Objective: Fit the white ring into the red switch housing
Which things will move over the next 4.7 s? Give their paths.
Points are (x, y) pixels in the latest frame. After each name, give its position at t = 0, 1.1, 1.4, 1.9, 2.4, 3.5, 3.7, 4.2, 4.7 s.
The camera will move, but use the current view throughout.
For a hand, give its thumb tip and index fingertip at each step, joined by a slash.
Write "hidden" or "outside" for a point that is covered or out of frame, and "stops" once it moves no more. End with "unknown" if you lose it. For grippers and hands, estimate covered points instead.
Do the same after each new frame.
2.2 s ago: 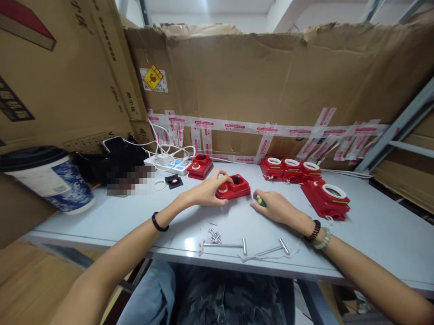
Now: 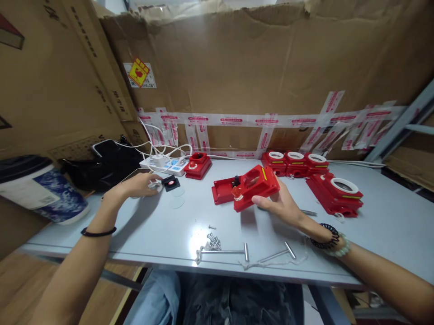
red switch housing cover: (256, 186) (251, 200) (252, 200) (253, 209) (253, 210) (251, 205) (251, 205) (252, 215) (256, 206)
white plastic ring: (156, 185) (245, 187) (245, 188) (241, 194) (242, 194) (240, 194) stops
left hand: (156, 189)/(161, 179) (246, 199)/(237, 200) (245, 202)/(236, 202) (244, 204)/(245, 178) (242, 204)/(251, 175) (246, 204)/(244, 181) (247, 206)/(244, 181) (236, 216)/(257, 189) (245, 216)/(252, 181)
right hand: (252, 197)/(254, 180) (246, 216)/(248, 184) (248, 214)/(248, 187) (252, 216)/(247, 195) (252, 218)/(245, 195) (246, 220)/(244, 189) (246, 220)/(245, 190) (251, 225)/(244, 201) (247, 224)/(249, 192)

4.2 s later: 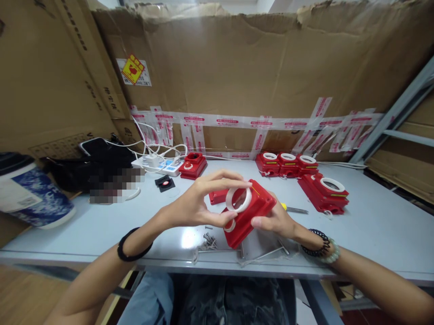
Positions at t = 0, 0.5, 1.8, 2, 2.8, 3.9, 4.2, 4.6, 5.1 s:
red switch housing cover: (250, 213) (253, 204) (258, 201) (259, 198) (259, 206) (258, 212) (259, 198) (266, 192) (259, 198)
white plastic ring: (239, 198) (240, 195) (240, 194) (242, 195) (244, 199) (244, 198) (243, 195) (232, 184) (241, 194)
left hand: (234, 215)/(254, 187) (242, 214)/(250, 180) (246, 206)/(244, 180) (249, 215)/(251, 179) (247, 218)/(251, 182) (241, 215)/(254, 188) (245, 214)/(252, 176) (237, 193)/(238, 172) (245, 211)/(247, 176)
right hand: (249, 223)/(241, 199) (244, 221)/(246, 191) (243, 218)/(254, 179) (246, 219)/(254, 183) (255, 219)/(249, 196) (259, 209)/(247, 196) (250, 219)/(252, 180) (251, 209)/(266, 172) (246, 216)/(255, 176)

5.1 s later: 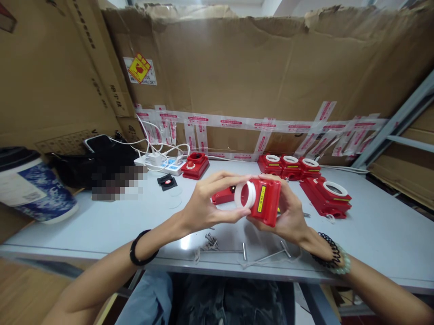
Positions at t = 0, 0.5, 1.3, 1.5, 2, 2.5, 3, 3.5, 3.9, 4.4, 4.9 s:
red switch housing cover: (263, 200) (263, 203) (264, 202) (265, 200) (265, 201) (264, 203) (263, 203) (265, 211) (266, 229) (264, 214) (262, 205)
white plastic ring: (245, 196) (245, 197) (246, 200) (247, 198) (246, 198) (245, 198) (245, 198) (249, 209) (248, 214) (248, 203) (244, 199)
left hand: (249, 213)/(252, 178) (251, 215)/(255, 179) (245, 217)/(262, 186) (247, 219)/(260, 187) (248, 216)/(257, 180) (247, 217)/(258, 181) (248, 222)/(261, 182) (246, 227)/(267, 196) (247, 226)/(267, 212) (252, 227)/(258, 187) (254, 210)/(252, 184)
right hand: (249, 217)/(260, 178) (248, 221)/(259, 179) (249, 223)/(258, 180) (249, 224)/(258, 180) (248, 223)/(260, 179) (248, 224)/(260, 181) (248, 224)/(258, 181) (256, 235)/(255, 190) (271, 208)/(250, 210) (260, 229)/(257, 204) (248, 230)/(258, 187)

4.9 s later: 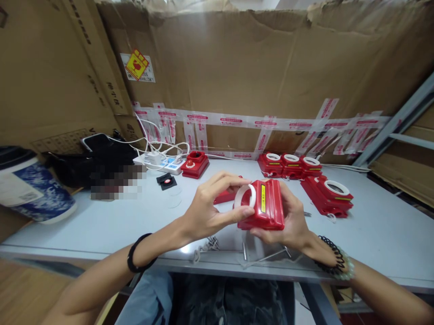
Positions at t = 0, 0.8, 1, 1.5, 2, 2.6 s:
red switch housing cover: (264, 205) (265, 202) (264, 202) (266, 203) (266, 202) (266, 215)
left hand: (255, 211)/(253, 183) (252, 208)/(253, 180) (253, 209)/(254, 179) (254, 210)/(255, 180) (256, 215)/(255, 180) (259, 223)/(258, 185)
right hand: (249, 230)/(259, 187) (249, 225)/(267, 181) (248, 226)/(266, 182) (249, 227)/(267, 181) (250, 228)/(267, 182) (268, 217)/(256, 182)

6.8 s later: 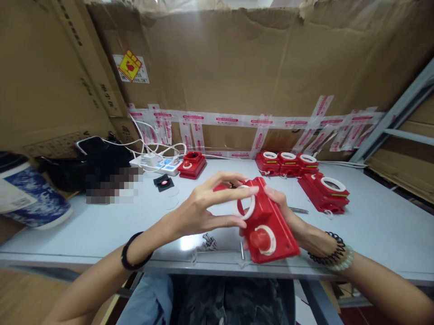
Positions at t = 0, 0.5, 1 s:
left hand: (245, 228)/(256, 195) (249, 224)/(258, 191) (251, 222)/(256, 186)

